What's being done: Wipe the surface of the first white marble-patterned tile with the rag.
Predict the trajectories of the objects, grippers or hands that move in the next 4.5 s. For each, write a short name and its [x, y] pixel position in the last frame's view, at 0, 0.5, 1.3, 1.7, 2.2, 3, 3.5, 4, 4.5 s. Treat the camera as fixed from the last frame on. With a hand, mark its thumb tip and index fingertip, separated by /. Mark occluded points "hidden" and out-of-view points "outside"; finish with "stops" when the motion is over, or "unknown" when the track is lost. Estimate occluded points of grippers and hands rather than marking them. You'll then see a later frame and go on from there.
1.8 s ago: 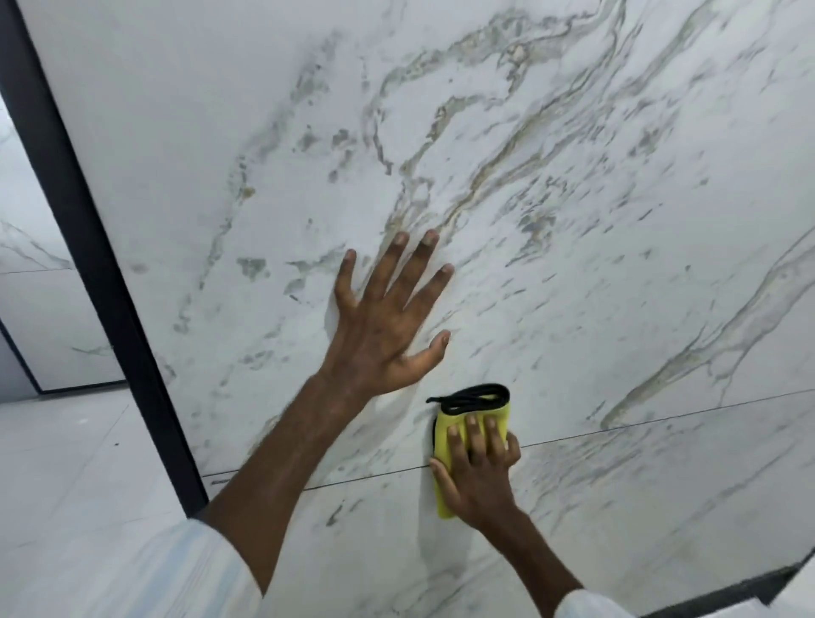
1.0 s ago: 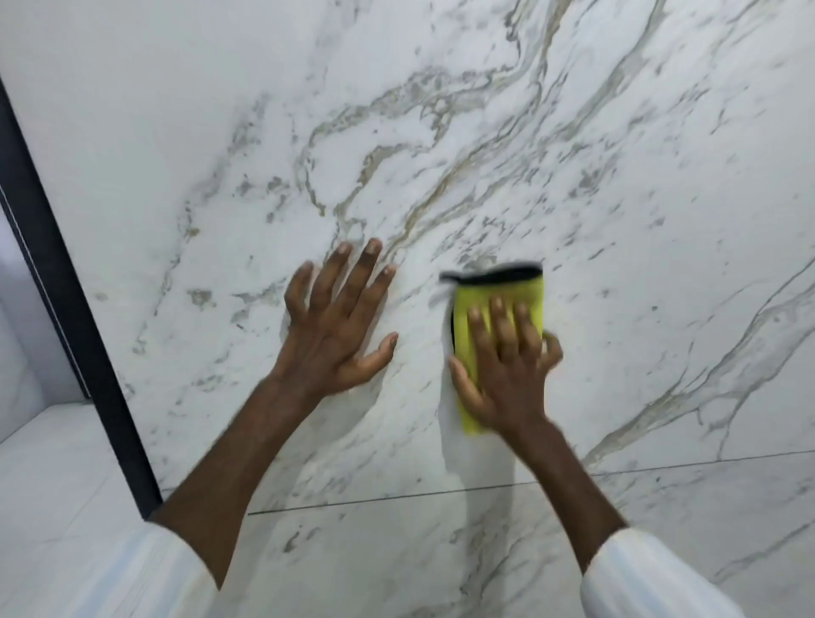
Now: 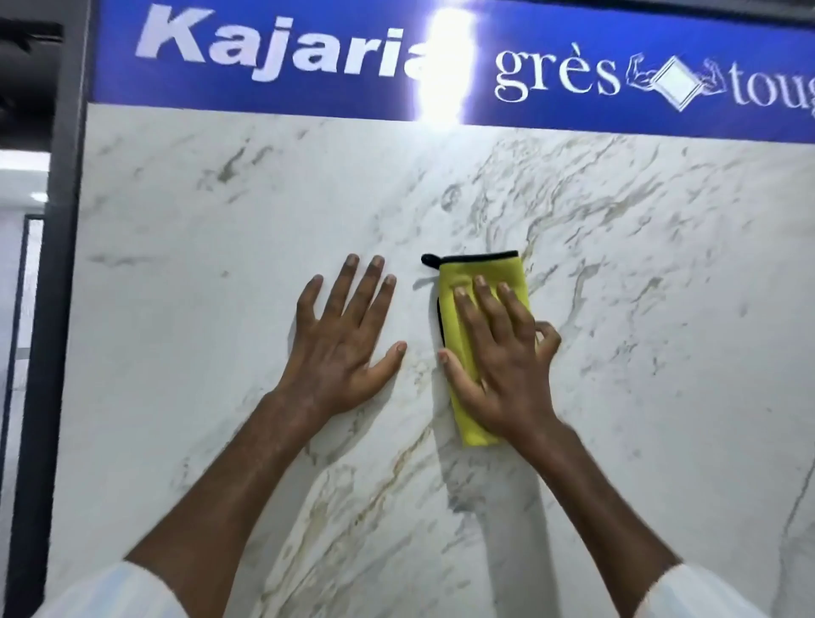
yellow rag with black trim: [485, 347] [537, 221] [562, 459] [568, 423] outside [648, 594] [631, 514] [615, 350] [622, 153]
left hand: [395, 334]/[378, 271] [431, 357]/[421, 291] [441, 372]/[428, 307] [477, 537]/[474, 464] [487, 543]/[473, 471] [506, 570]/[489, 499] [516, 415]/[498, 351] [543, 335]/[522, 278] [550, 315]/[532, 255]
right hand: [446, 334]/[463, 275] [500, 219]/[521, 167] [521, 461]/[540, 401] [522, 424]/[551, 372] outside [589, 583]/[607, 520] [586, 512]/[598, 457] [575, 346]/[592, 292] [595, 144]/[608, 101]

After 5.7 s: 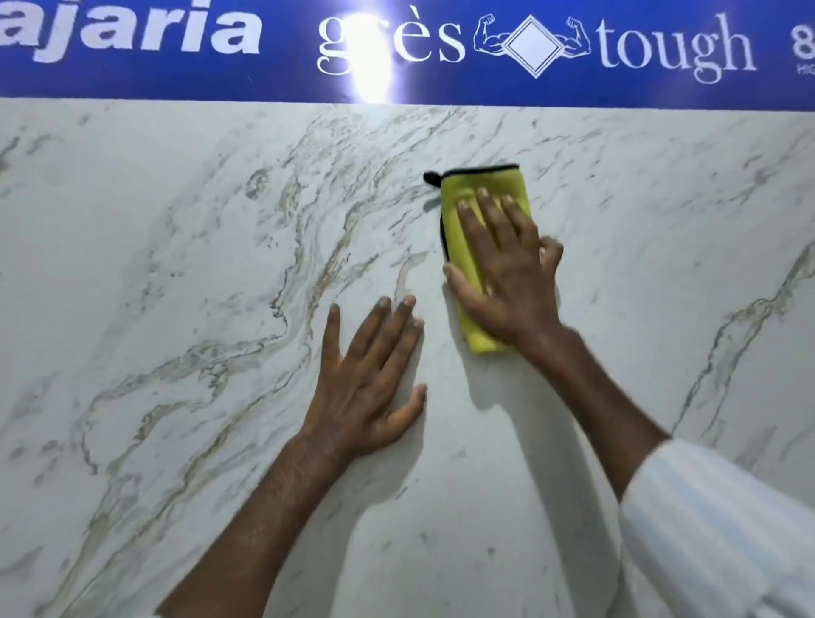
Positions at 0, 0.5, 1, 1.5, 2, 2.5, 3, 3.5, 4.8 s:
yellow rag with black trim: [488, 257] outside [514, 518] outside outside [592, 503] [568, 280] [552, 223] [644, 394]
left hand: [416, 378]/[406, 312] [410, 456]/[394, 388] [422, 573]/[409, 502] [424, 566]/[409, 498] [471, 586]/[448, 513] [488, 440]/[470, 377] [485, 389]/[470, 332] [483, 311]/[463, 251] [557, 354]/[543, 299]
right hand: [449, 266]/[466, 206] outside/[480, 556] [469, 526]/[493, 464] outside outside [544, 519]/[571, 462] [523, 293]/[548, 235] [509, 228]/[524, 164] [602, 400]/[619, 341]

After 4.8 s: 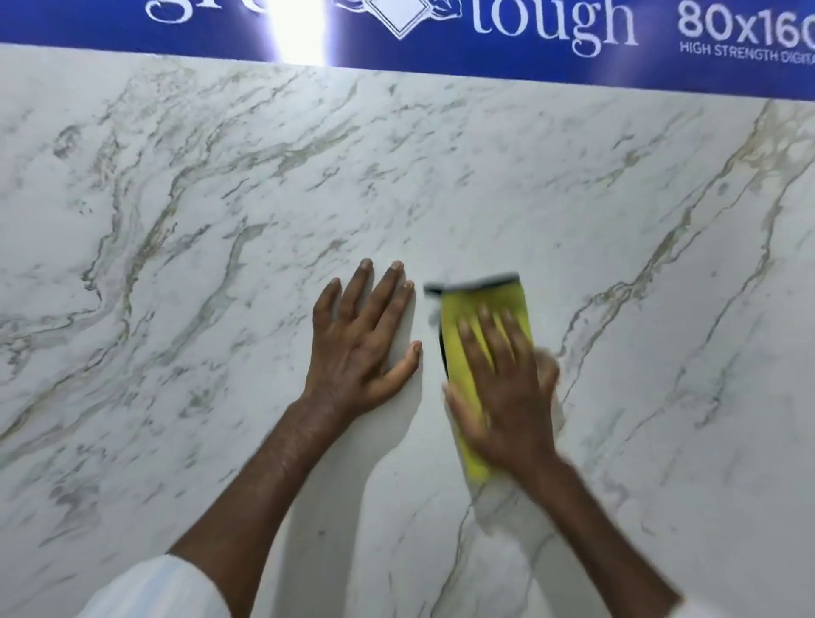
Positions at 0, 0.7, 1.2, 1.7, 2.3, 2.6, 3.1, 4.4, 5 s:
yellow rag with black trim: [488, 376] [482, 389] [494, 499] outside outside [554, 512] [570, 541] [602, 127] [593, 157]
left hand: [407, 335]/[395, 277] [402, 426]/[383, 362] [408, 495]/[406, 434] [418, 549]/[412, 485] [445, 518]/[433, 456] [451, 454]/[441, 401] [458, 387]/[447, 330] [465, 294]/[459, 238] [522, 316]/[510, 258]
right hand: [450, 381]/[470, 322] [442, 413]/[466, 356] [450, 510]/[471, 452] outside outside [512, 533]/[525, 470] [516, 528]/[535, 469] [561, 129]/[585, 71] [558, 166]/[572, 105]

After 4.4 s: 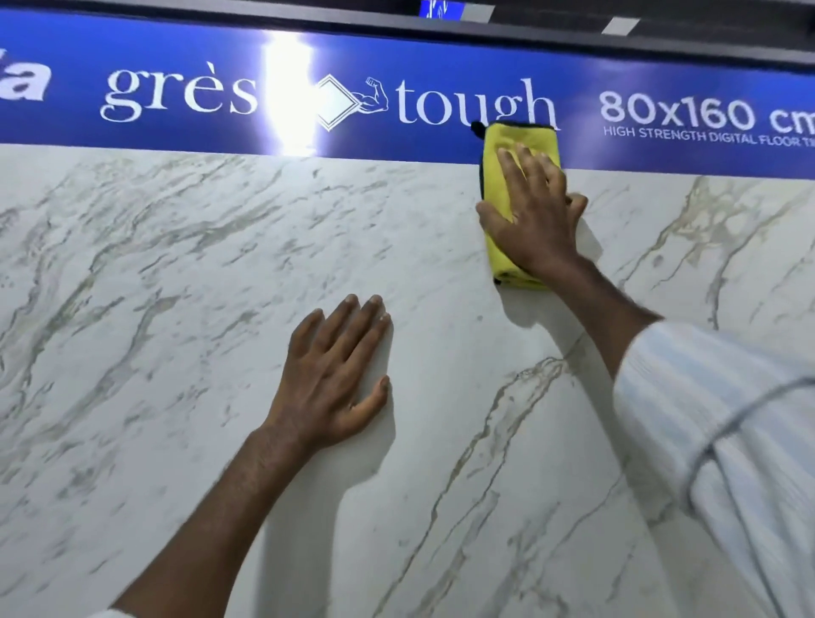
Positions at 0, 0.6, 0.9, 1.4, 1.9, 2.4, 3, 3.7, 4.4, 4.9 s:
yellow rag with black trim: [522, 204] [515, 231] [521, 248] [539, 331] outside outside outside [635, 616] [609, 351] [601, 247]
left hand: [379, 368]/[374, 311] [441, 392]/[428, 331] [441, 399]/[428, 336] [450, 458]/[434, 388] [436, 588]/[429, 508] outside/[431, 615] outside [512, 564]/[485, 496] [521, 439]/[498, 378] [553, 334]/[533, 278]
right hand: [481, 206]/[502, 154] [479, 241]/[492, 184] [487, 266]/[502, 208] [499, 347]/[516, 286] outside outside/[537, 599] outside/[560, 603] outside/[595, 567] [567, 370]/[579, 309] [565, 251]/[578, 195]

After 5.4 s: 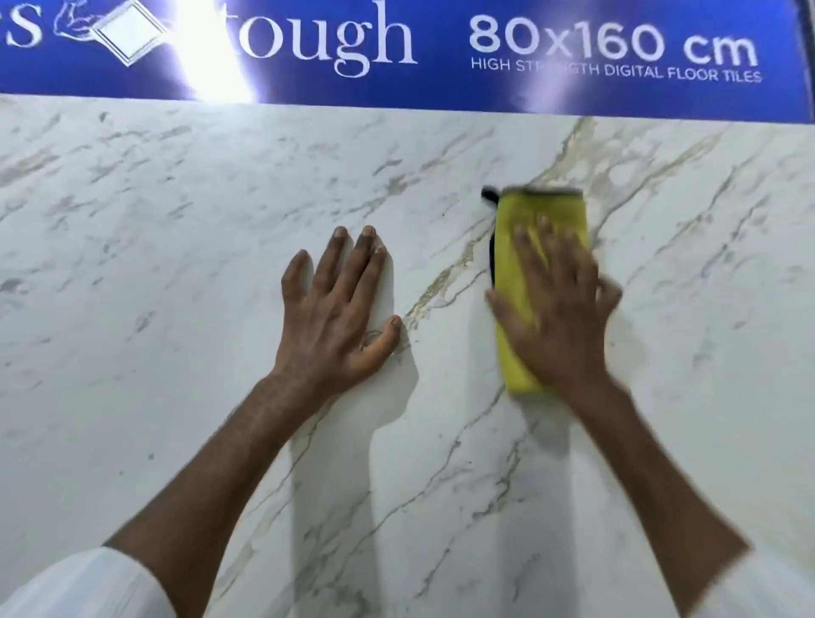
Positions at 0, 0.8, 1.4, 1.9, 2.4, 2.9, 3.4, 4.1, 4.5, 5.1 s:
yellow rag with black trim: [541, 289] [529, 612] outside outside outside [665, 576] [659, 468] [629, 262] [705, 182] [704, 215]
left hand: [388, 309]/[368, 244] [409, 546]/[397, 470] [409, 541]/[394, 465] [409, 542]/[392, 467] [515, 565]/[496, 495] [529, 471]/[512, 408] [535, 385]/[521, 323] [553, 321]/[533, 266] [622, 314]/[604, 257] [619, 324]/[598, 267]
right hand: [494, 286]/[523, 228] outside/[490, 552] outside outside/[546, 614] outside/[625, 573] [608, 573]/[619, 503] [608, 480]/[622, 413] [590, 256]/[606, 190] [662, 198]/[688, 138] [667, 227]/[690, 165]

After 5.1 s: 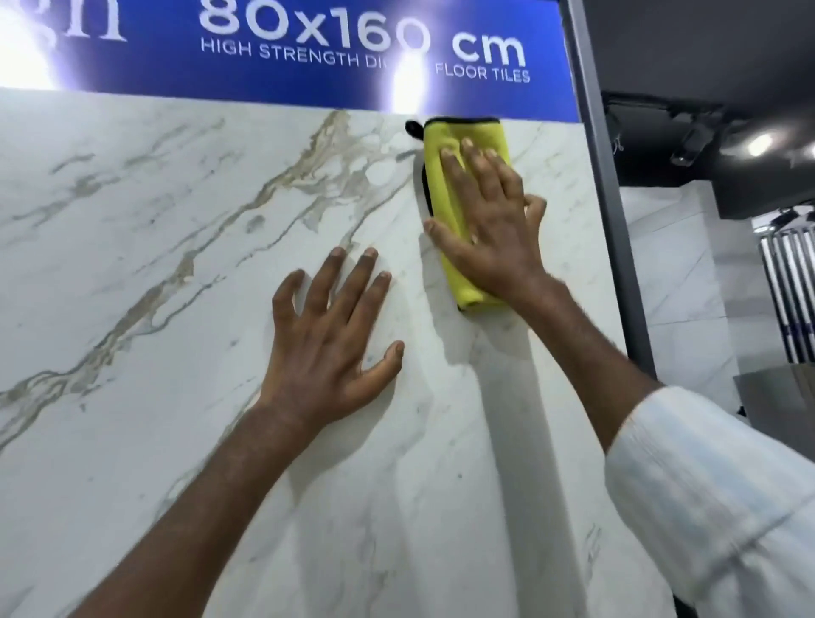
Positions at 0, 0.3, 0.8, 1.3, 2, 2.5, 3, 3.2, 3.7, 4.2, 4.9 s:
yellow rag with black trim: [470, 213] [522, 565] [528, 585] outside [606, 517] [597, 386] [561, 149] [577, 225] [590, 295] [644, 575] outside
left hand: [388, 334]/[366, 273] [402, 446]/[389, 379] [422, 590]/[408, 510] [465, 557]/[455, 487] [477, 421]/[459, 364] [482, 338]/[463, 274] [497, 323]/[477, 268] [498, 326]/[478, 269] [505, 338]/[483, 282] outside/[522, 564] outside
right hand: [434, 226]/[453, 161] [471, 567]/[494, 489] [478, 607]/[511, 535] outside/[531, 585] [546, 518]/[560, 443] [552, 395]/[571, 328] [524, 151]/[547, 96] [541, 244]/[563, 185] [549, 308]/[576, 246] [593, 591]/[619, 522] outside

